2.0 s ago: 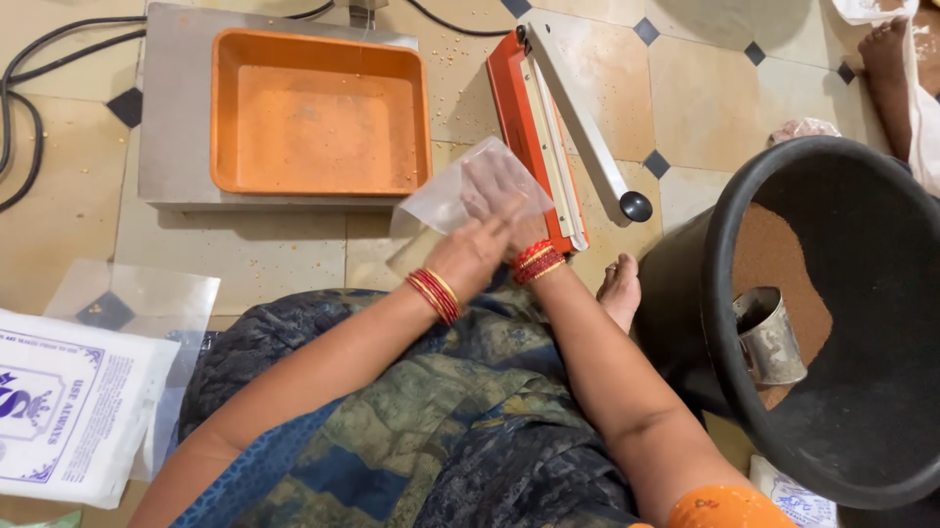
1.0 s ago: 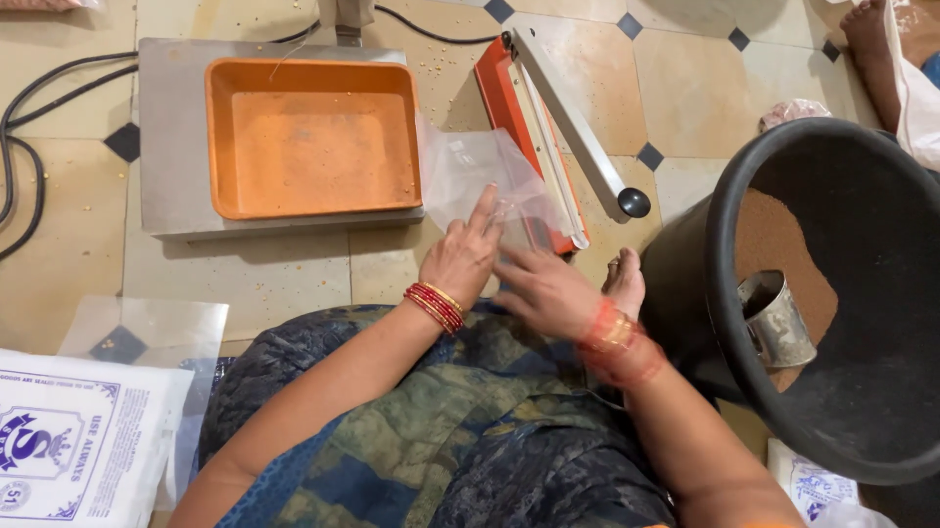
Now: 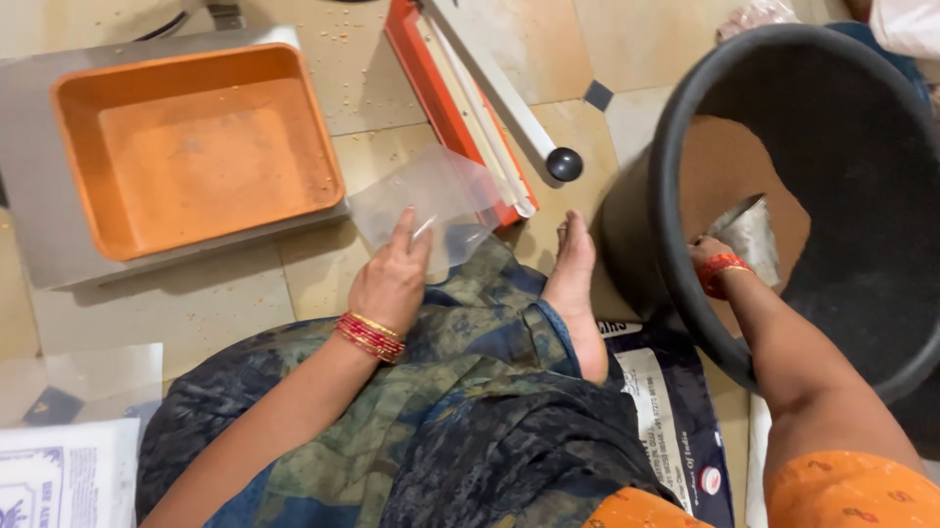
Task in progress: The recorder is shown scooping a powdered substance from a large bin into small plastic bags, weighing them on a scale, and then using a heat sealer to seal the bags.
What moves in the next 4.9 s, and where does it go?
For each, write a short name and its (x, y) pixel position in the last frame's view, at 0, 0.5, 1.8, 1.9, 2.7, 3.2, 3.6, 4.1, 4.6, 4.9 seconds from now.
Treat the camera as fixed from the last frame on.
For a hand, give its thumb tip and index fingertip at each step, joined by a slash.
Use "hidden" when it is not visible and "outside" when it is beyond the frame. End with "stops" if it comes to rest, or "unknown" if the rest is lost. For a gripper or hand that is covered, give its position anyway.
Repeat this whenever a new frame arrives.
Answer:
clear plastic bag: (429, 208) (427, 212) (460, 212) (463, 209) (440, 221) (380, 168) (279, 84) (309, 126) (312, 131) (277, 139)
steel mug: (745, 242) (786, 200) (743, 188) (703, 208) (513, 195) (757, 154) (696, 288) (748, 188) (456, 124) (335, 71)
left hand: (412, 267)/(420, 251) (405, 255)/(423, 217) (424, 243)/(439, 189) (426, 245)/(438, 189) (438, 242)/(422, 175) (333, 148)/(314, 85) (254, 92)/(201, 33) (302, 156)/(232, 75) (326, 157)/(258, 65) (325, 157)/(251, 66)
right hand: (680, 244)/(693, 248) (723, 199)/(738, 194) (863, 190)/(864, 200) (833, 196)/(829, 212) (457, 264)/(466, 256) (800, 155)/(819, 173) (674, 251)/(669, 261) (811, 204)/(823, 216) (527, 92)/(539, 77) (338, 127)/(351, 108)

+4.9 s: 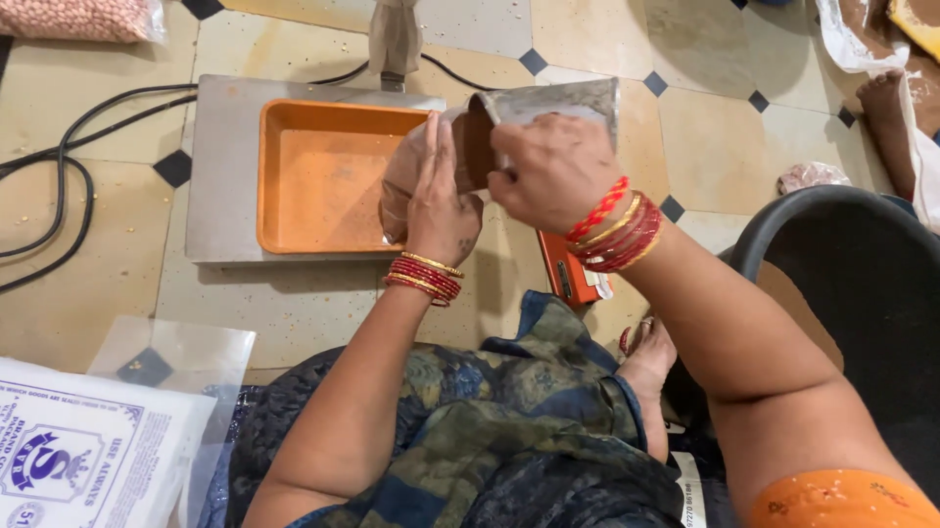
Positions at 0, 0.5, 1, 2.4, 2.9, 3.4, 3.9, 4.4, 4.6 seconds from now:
clear plastic bag: (419, 173) (448, 175) (467, 165) (461, 173) stops
steel mug: (546, 129) (657, 205) (779, 344) (798, 389) (798, 389) (798, 389) (787, 377) (809, 363) (859, 345)
left hand: (464, 195)/(440, 114) (462, 189)/(435, 108) (483, 176)/(436, 107) (531, 307)/(532, 287) (534, 316)/(530, 298) (533, 314)/(532, 290) (523, 313)/(524, 286) (524, 300)/(523, 271) (527, 291)/(524, 267)
right hand: (501, 172)/(514, 160) (726, 177)/(721, 179) (770, 355)/(780, 363) (747, 120)/(760, 154) (477, 119)/(465, 126) (775, 309)/(790, 311) (732, 370)/(731, 375) (807, 336)/(799, 341) (888, 340)/(890, 349)

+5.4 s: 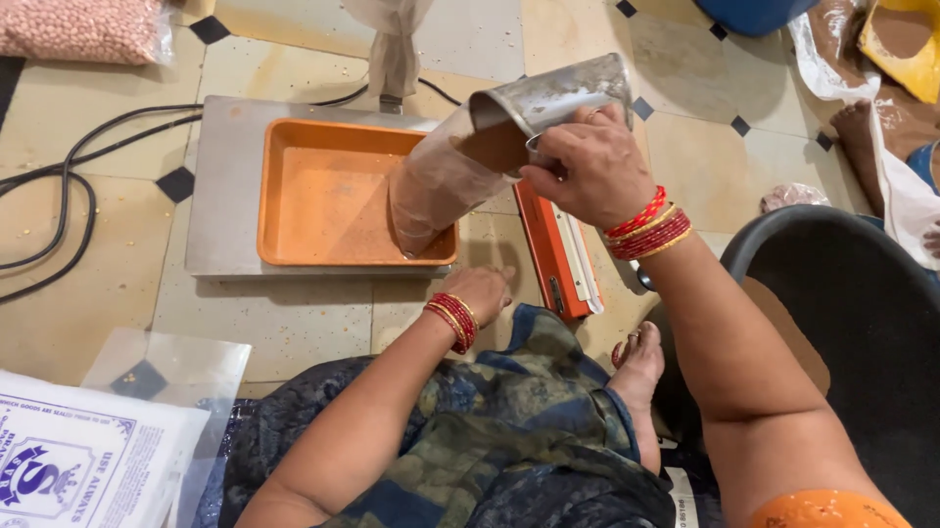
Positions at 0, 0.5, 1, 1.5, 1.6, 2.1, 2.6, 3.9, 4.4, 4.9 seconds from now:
clear plastic bag: (441, 183) (441, 183) (441, 183) (441, 183) (441, 183) (441, 183) (441, 183) (447, 176) (454, 158) (548, 282)
steel mug: (555, 114) (566, 92) (855, 229) (756, 420) stops
left hand: (507, 299)/(507, 274) (510, 302)/(508, 278) (507, 302)/(504, 278) (496, 304)/(491, 285) (492, 306)/(487, 287) (493, 309)/(490, 287) (494, 306)/(491, 283) (492, 190)/(477, 181) (478, 120)/(446, 131) (571, 248)/(539, 249)
right hand: (530, 174)/(554, 170) (530, 172)/(554, 178) (866, 234)/(874, 246) (731, 378)/(741, 377) (722, 358)/(733, 356) (730, 324)/(733, 338) (562, 112)/(571, 130) (492, 287)/(491, 286) (499, 283)/(495, 281) (582, 237)/(564, 228)

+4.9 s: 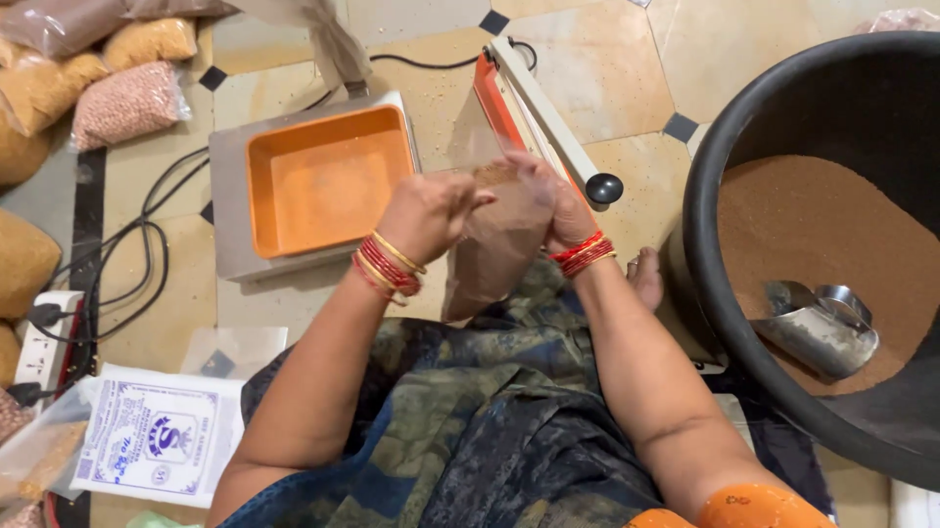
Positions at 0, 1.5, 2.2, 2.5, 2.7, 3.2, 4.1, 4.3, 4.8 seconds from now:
clear plastic bag: (496, 235) (468, 243) (469, 247) (472, 250) (463, 253) (453, 251) (504, 203) (505, 204) (512, 201)
left hand: (487, 196)/(456, 206) (427, 216)/(426, 209) (428, 213)/(432, 216) (432, 210)/(432, 223) (434, 209)/(438, 216) (428, 193)/(431, 190) (490, 277)/(494, 264) (491, 276)/(495, 261) (496, 283)/(504, 254)
right hand: (536, 172)/(516, 167) (532, 222)/(536, 225) (536, 236)/(537, 240) (529, 242)/(537, 252) (480, 252)/(501, 240) (481, 223)/(497, 223) (555, 162)/(565, 172) (564, 159)/(560, 166) (682, 144)/(651, 152)

